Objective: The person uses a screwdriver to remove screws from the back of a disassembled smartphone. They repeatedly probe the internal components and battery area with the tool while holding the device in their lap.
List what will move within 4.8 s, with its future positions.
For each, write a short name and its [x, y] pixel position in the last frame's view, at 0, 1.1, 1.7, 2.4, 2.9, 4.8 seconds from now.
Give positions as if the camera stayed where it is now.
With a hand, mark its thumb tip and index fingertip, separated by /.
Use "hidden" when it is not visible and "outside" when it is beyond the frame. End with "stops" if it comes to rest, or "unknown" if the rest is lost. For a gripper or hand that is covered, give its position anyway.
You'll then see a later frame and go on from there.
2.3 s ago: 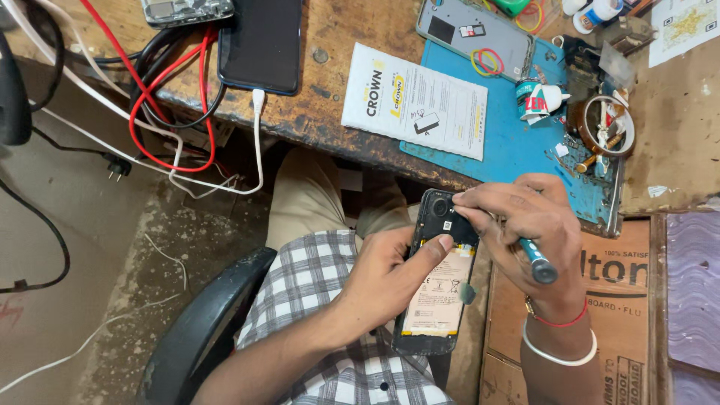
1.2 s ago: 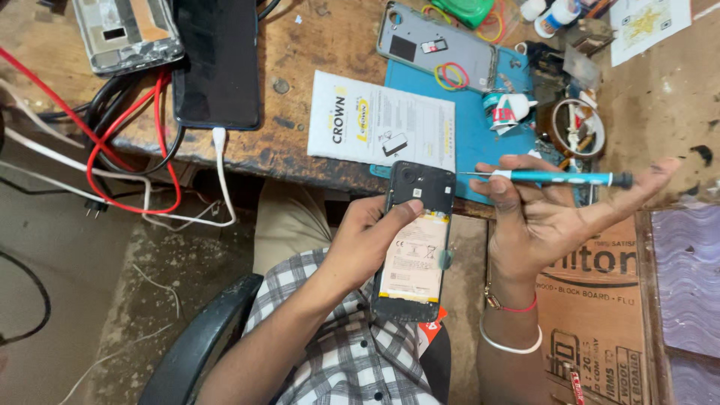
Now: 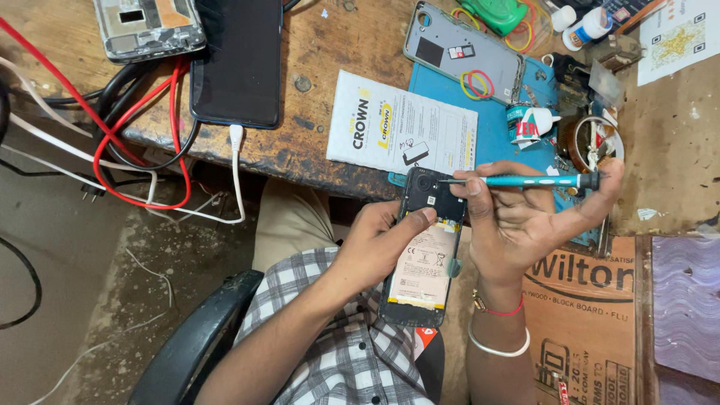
teal precision screwdriver: [522, 181] [501, 164] [501, 167] [498, 164] [501, 170] [438, 10]
right hand: [475, 179]/[603, 173] [468, 171]/[551, 131] [473, 177]/[567, 129] [465, 183]/[552, 126] [467, 184]/[555, 140] [431, 26]/outside

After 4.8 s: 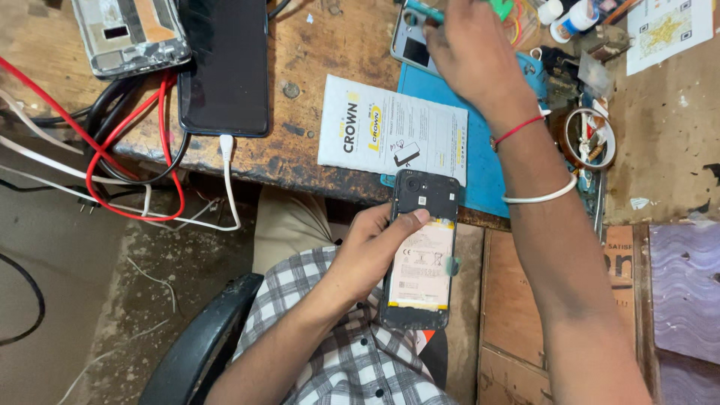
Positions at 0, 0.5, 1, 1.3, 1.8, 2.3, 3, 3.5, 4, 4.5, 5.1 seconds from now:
black smartphone with exposed battery: [422, 250] [448, 282] [450, 297] [448, 287] [426, 237] [427, 230] stops
teal precision screwdriver: [433, 15] [486, 257] [496, 293] [488, 290] [544, 203] [503, 181] [469, 183] [463, 176] [456, 178] [458, 187] [459, 177]
left hand: [417, 219]/[430, 227] [434, 278]/[451, 260] [440, 305]/[458, 260] [436, 291]/[455, 260] [427, 238]/[435, 216] [427, 231]/[433, 203] [423, 231]/[430, 209] [425, 224]/[433, 207] stops
right hand: [427, 30]/outside [448, 242]/[519, 185] [456, 261]/[533, 226] [454, 253]/[500, 205] [506, 202]/[595, 189] [475, 198]/[585, 188] [446, 191]/[542, 157] [438, 204]/[516, 157] [445, 199]/[516, 150] [432, 201]/[508, 162] [433, 195]/[507, 152]

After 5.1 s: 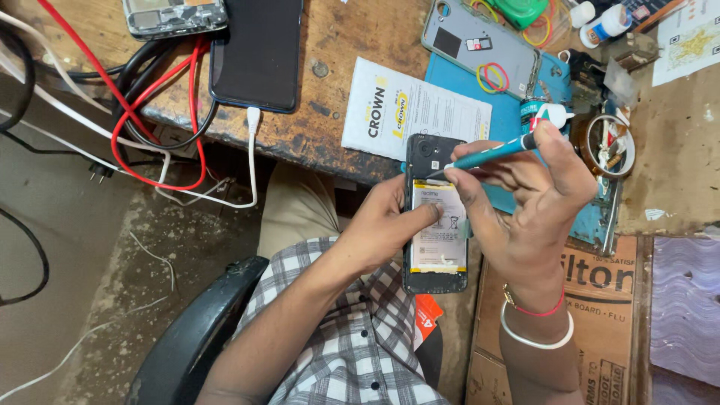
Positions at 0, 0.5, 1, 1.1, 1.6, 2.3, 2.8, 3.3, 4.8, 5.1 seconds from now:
black smartphone with exposed battery: [436, 214] [436, 214] [431, 214] [431, 199] [425, 200] [404, 240] [410, 247] [408, 251] [427, 260] [425, 259]
teal precision screwdriver: [486, 155] [631, 86] [566, 40] [585, 89] [567, 283] [562, 241] [562, 254] [559, 253] [554, 267] [554, 267]
left hand: [439, 209]/[447, 190] [436, 213]/[448, 190] [426, 204]/[444, 188] [403, 175]/[450, 171] [416, 188]/[435, 128] [431, 238]/[425, 200] [444, 259]/[440, 223] [445, 262]/[441, 228] [468, 268]/[460, 244] [463, 266]/[459, 243]
right hand: [456, 174]/[541, 128] [592, 127]/[688, 103] [506, 56]/[552, 49] [506, 101]/[561, 95] [457, 254]/[534, 259] [474, 255]/[535, 248] [475, 269]/[534, 257] [473, 274]/[532, 261] [477, 280]/[532, 274] [476, 280]/[531, 271]

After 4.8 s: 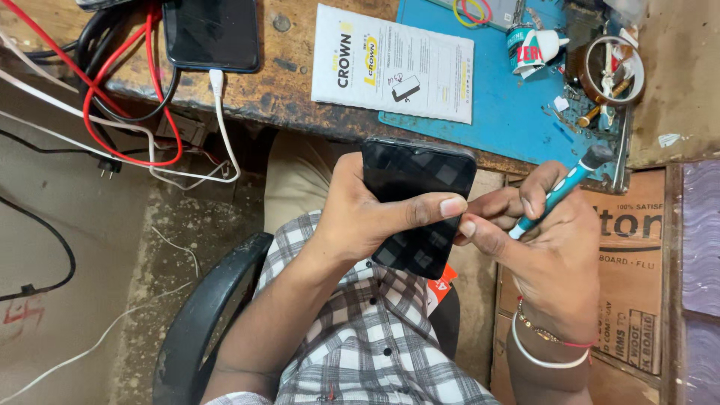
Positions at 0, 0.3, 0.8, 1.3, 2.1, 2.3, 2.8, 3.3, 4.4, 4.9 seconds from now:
black smartphone with exposed battery: [415, 208] [413, 207] [409, 205] [408, 205] [382, 164] [382, 162] [384, 171] [362, 175] [385, 119] [399, 122]
teal precision screwdriver: [554, 197] [552, 196] [548, 190] [547, 189] [508, 193] [511, 185] [591, 268] [602, 297] [620, 158] outside
left hand: [453, 206]/[445, 184] [447, 206]/[442, 183] [442, 203]/[436, 181] [440, 202]/[434, 179] [395, 132]/[397, 120] [369, 114]/[393, 111] [355, 171]/[356, 145] [318, 177]/[314, 150] [397, 145]/[396, 109] [406, 146]/[407, 109]
right hand: [474, 224]/[531, 208] [471, 223]/[529, 205] [469, 218]/[526, 201] [468, 218]/[523, 206] [442, 220]/[487, 201] [445, 211]/[490, 195] [473, 231]/[556, 245] [478, 239]/[560, 262] [499, 119]/[567, 130] outside

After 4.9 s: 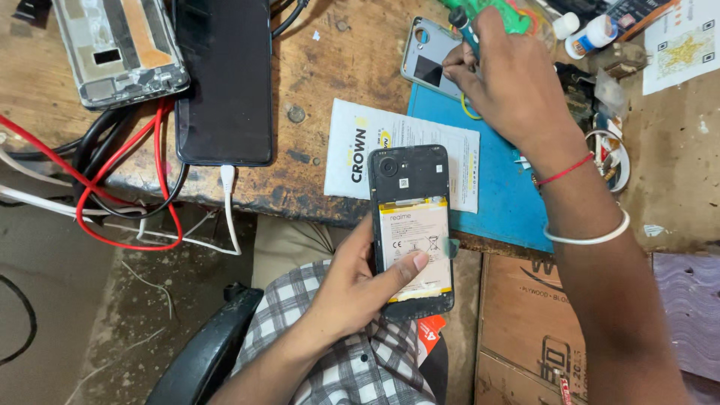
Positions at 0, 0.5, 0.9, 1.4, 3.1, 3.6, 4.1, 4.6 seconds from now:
black smartphone with exposed battery: [412, 232] [417, 230] [412, 230] [401, 236] hidden [434, 254] [418, 248] [409, 247]
teal precision screwdriver: [471, 39] [458, 44] [501, 42] [453, 59] outside outside outside [570, 83]
left hand: [420, 261]/[420, 216] [420, 259]/[421, 210] [419, 257]/[418, 211] [410, 262]/[407, 222] unknown
right hand: [451, 71]/[475, 34] [451, 66]/[473, 41] [467, 62]/[489, 26] [471, 66]/[479, 38] outside unknown

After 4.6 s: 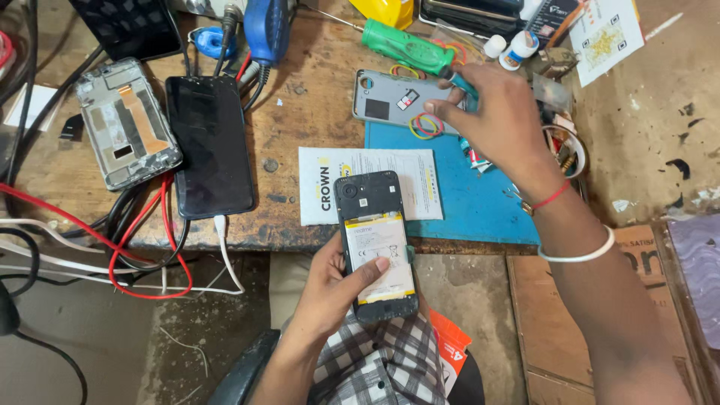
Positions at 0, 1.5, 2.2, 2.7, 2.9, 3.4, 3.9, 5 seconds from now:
black smartphone with exposed battery: [377, 246] [375, 238] [379, 241] [400, 255] [404, 262] [403, 260] [411, 262] [417, 270]
teal precision screwdriver: [464, 85] [398, 122] [394, 119] [462, 184] [463, 191] [452, 200] [467, 216] [464, 248]
left hand: [383, 263]/[383, 231] [381, 256]/[381, 228] [386, 260]/[385, 228] [407, 280]/[406, 237] [412, 288]/[411, 241] [412, 279]/[410, 243] [421, 282]/[419, 243] [426, 288]/[426, 249]
right hand: [432, 109]/[448, 81] [399, 118]/[365, 85] [404, 105]/[361, 76] [437, 180]/[446, 103] [433, 187]/[452, 111] [428, 187]/[416, 150] [443, 208]/[426, 196] [449, 256]/[430, 222]

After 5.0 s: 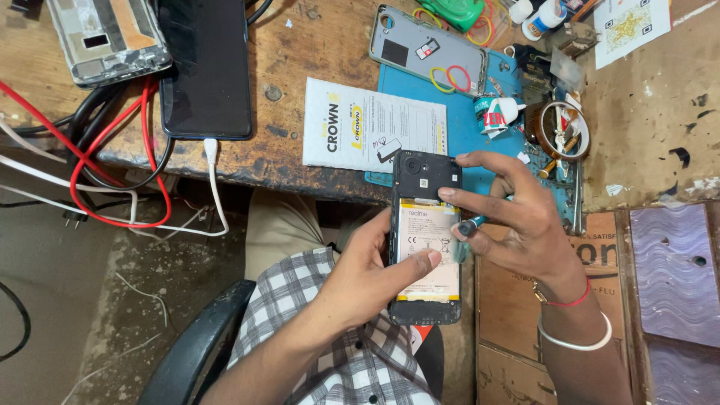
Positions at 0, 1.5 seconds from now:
teal precision screwdriver: [478, 222] [506, 206]
right hand: [459, 229]/[449, 190] [482, 207]/[509, 192]

